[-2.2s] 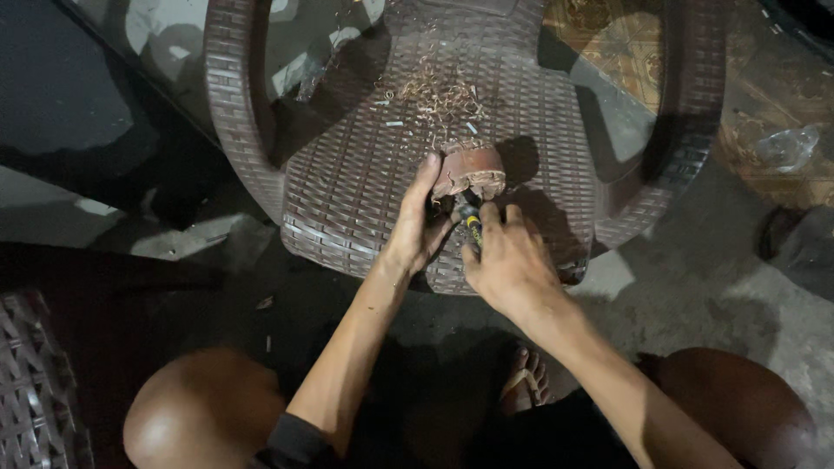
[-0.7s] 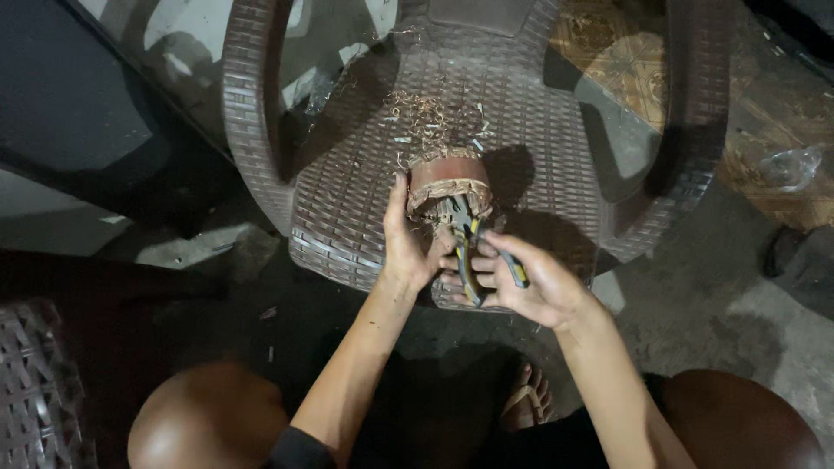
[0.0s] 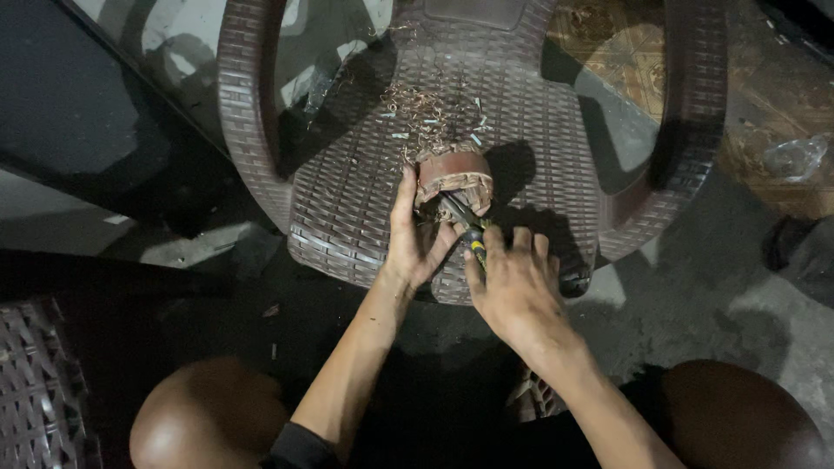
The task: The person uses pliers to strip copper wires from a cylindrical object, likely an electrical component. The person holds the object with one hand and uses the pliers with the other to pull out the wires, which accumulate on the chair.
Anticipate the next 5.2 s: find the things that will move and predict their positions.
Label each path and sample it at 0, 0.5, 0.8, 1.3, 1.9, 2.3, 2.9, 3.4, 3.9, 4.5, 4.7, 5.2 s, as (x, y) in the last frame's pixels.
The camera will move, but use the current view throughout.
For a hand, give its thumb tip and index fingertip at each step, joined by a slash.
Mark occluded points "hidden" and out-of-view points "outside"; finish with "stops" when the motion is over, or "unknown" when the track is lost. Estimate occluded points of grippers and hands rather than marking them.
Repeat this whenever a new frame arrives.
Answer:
reddish-brown cylindrical motor stator: (452, 184) (465, 183) (461, 184) (448, 189) (429, 173) (445, 182) (453, 182) (458, 184) (442, 176) (450, 179) (449, 179) (461, 185)
pliers with yellow and black handles: (474, 233) (463, 233) (465, 234) (463, 227) (452, 221) (478, 227) (499, 230) (494, 243) (476, 235) (497, 237) (495, 238) (480, 238)
left hand: (403, 170)/(455, 167) (420, 169)/(468, 175) (417, 172)/(457, 168) (397, 169)/(454, 169) (375, 165)/(439, 154) (402, 166)/(451, 162) (414, 166)/(458, 168) (422, 170)/(461, 173) (393, 166)/(443, 158) (401, 162)/(452, 163) (400, 162)/(453, 163) (421, 170)/(462, 173)
right hand: (470, 260)/(492, 240) (458, 253)/(481, 226) (455, 249)/(479, 220) (482, 226)/(463, 244) (484, 224)/(468, 247) (488, 244)/(481, 258) (496, 261)/(519, 237) (489, 257)/(512, 227) (507, 232)/(486, 254) (496, 268)/(513, 245) (494, 267)/(511, 239) (494, 242)/(479, 257)

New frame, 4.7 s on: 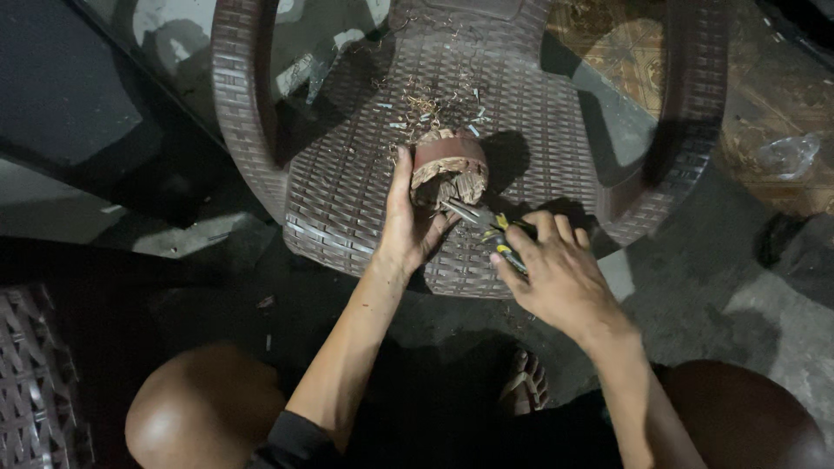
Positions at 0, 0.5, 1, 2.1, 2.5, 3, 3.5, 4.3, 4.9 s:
reddish-brown cylindrical motor stator: (448, 168) (460, 174) (454, 173) (471, 185) (470, 183) (465, 179) (471, 183) (458, 172) (467, 177)
pliers with yellow and black handles: (494, 228) (478, 228) (478, 224) (483, 223) (487, 232) (482, 223) (486, 233) (474, 218) (465, 227)
left hand: (398, 150)/(452, 151) (419, 157)/(461, 162) (406, 156)/(454, 159) (435, 167)/(477, 171) (432, 164)/(476, 175) (426, 164)/(466, 167) (433, 170)/(469, 172) (416, 159)/(465, 164) (430, 167)/(467, 167)
right hand: (493, 257)/(509, 229) (493, 231)/(477, 247) (495, 226)/(469, 237) (507, 214)/(498, 239) (479, 255)/(504, 233) (497, 217)/(489, 240) (479, 244)/(502, 223) (504, 217)/(489, 231) (460, 236)/(480, 224)

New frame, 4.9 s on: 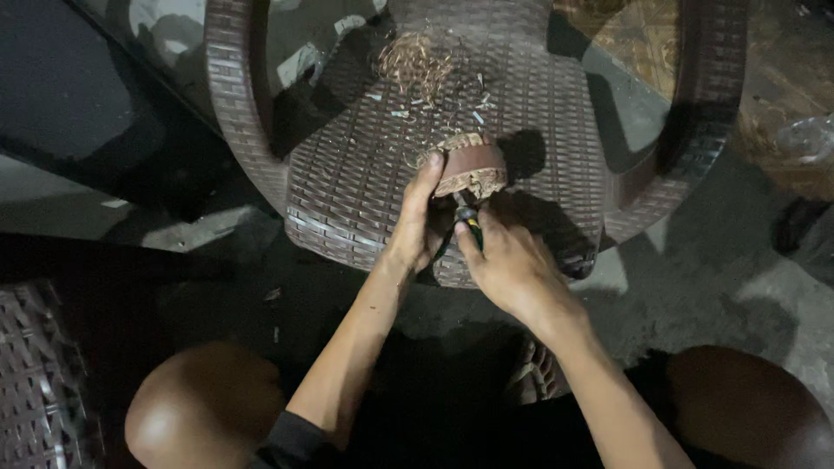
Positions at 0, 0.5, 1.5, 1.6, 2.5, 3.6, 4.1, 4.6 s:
reddish-brown cylindrical motor stator: (469, 168) (453, 163) (448, 167) (445, 165) (440, 170) (453, 168) (442, 168) (453, 168)
left hand: (431, 159)/(470, 158) (404, 154)/(461, 156) (403, 154)/(462, 159) (397, 158)/(449, 155) (384, 156)/(445, 151) (402, 154)/(454, 150) (385, 151)/(445, 149) (399, 152)/(453, 149)
right hand: (463, 228)/(484, 215) (496, 196)/(455, 214) (492, 200)/(458, 218) (490, 201)/(457, 218) (490, 239)/(454, 227) (463, 251)/(487, 213) (492, 235)/(458, 226) (462, 250)/(485, 202)

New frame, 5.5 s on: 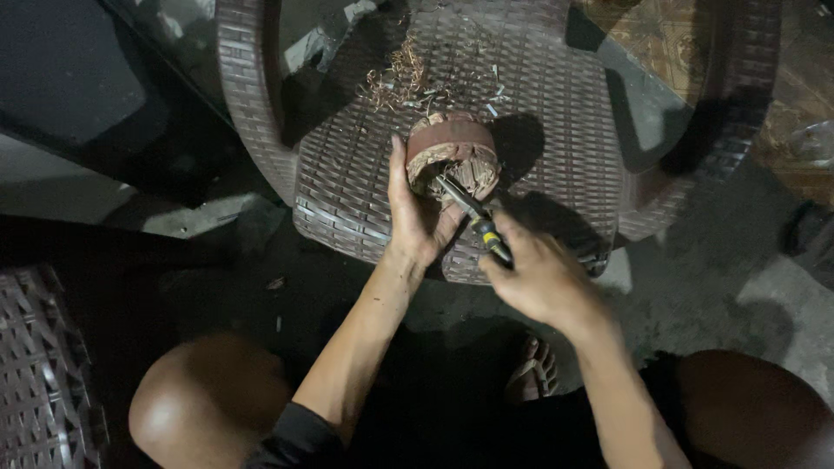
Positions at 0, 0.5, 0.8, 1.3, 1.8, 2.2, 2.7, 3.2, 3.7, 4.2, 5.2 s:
reddish-brown cylindrical motor stator: (452, 156) (445, 153) (461, 147) (449, 171) (452, 161) (451, 159) (450, 159) (455, 172) (464, 177) stops
pliers with yellow and black handles: (483, 228) (468, 224) (476, 218) (471, 244) (494, 233) (492, 233) (480, 234) (491, 226) (486, 235) (478, 231) (486, 221)
left hand: (391, 140)/(458, 138) (383, 145)/(449, 132) (402, 144)/(474, 138) (386, 141)/(461, 138) (393, 138)/(455, 140) (389, 137)/(454, 132) (394, 137)/(447, 136) (395, 153)/(452, 152) (407, 156)/(460, 156) stops
right hand: (493, 263)/(510, 217) (502, 245)/(485, 248) (489, 258)/(470, 223) (477, 282)/(483, 234) (499, 284)/(512, 223) (498, 283)/(506, 224) (484, 267)/(500, 231) (490, 253)/(473, 230) (482, 262)/(511, 220) (470, 255)/(502, 217) (488, 234)/(482, 239)

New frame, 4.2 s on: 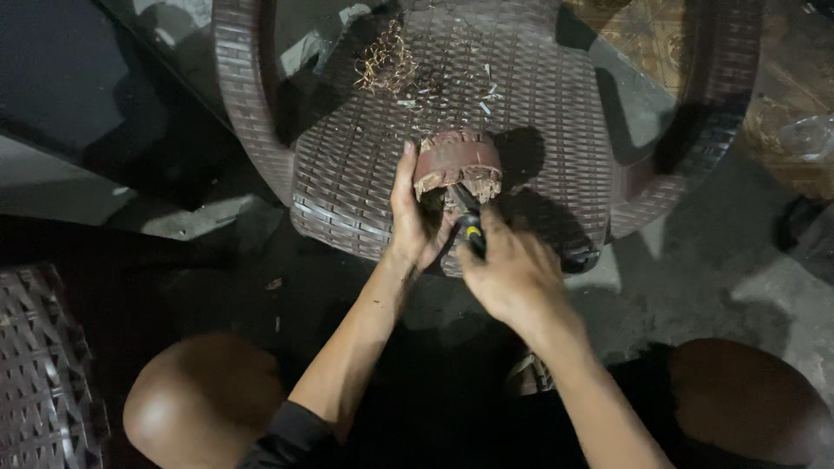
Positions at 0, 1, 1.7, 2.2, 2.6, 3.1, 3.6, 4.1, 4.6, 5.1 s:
reddish-brown cylindrical motor stator: (457, 167) (456, 168) (477, 163) (468, 158) (460, 151) (460, 152) (460, 152) (467, 155) (459, 155) (452, 152)
pliers with yellow and black handles: (472, 223) (479, 212) (477, 211) (470, 215) (480, 207) stops
left hand: (403, 147)/(456, 145) (403, 144)/(454, 145) (427, 137)/(465, 149) (432, 126)/(486, 143) (411, 130)/(460, 139) (413, 127)/(461, 135) (418, 127)/(468, 137) (429, 133)/(468, 141) (418, 127)/(460, 137) (405, 127)/(452, 130)
right hand: (464, 246)/(495, 210) (481, 225)/(476, 229) (468, 234)/(499, 197) (464, 245)/(489, 206) (484, 233)/(490, 206) (471, 241)/(502, 194) (472, 244)/(500, 216) (471, 230)/(499, 203) (465, 229)/(481, 209) (488, 213)/(484, 231)

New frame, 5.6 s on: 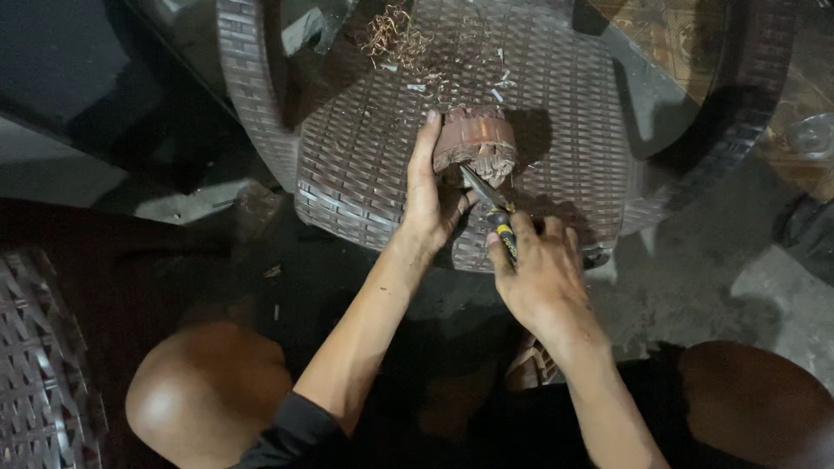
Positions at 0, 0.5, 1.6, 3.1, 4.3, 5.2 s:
reddish-brown cylindrical motor stator: (473, 146) (476, 146) (462, 143) (461, 139) (465, 148) (504, 149)
pliers with yellow and black handles: (499, 218) (495, 211) (493, 227) (496, 192) (483, 190) (496, 203)
left hand: (428, 116)/(479, 125) (432, 116)/(484, 128) (405, 116)/(471, 116) (395, 119)/(475, 123) (405, 130)/(472, 128) (442, 135)/(445, 141)
right hand: (493, 241)/(517, 226) (488, 236)/(507, 222) (488, 242)/(517, 219) (494, 198)/(477, 203) (482, 199)/(471, 214) (476, 213)/(504, 218)

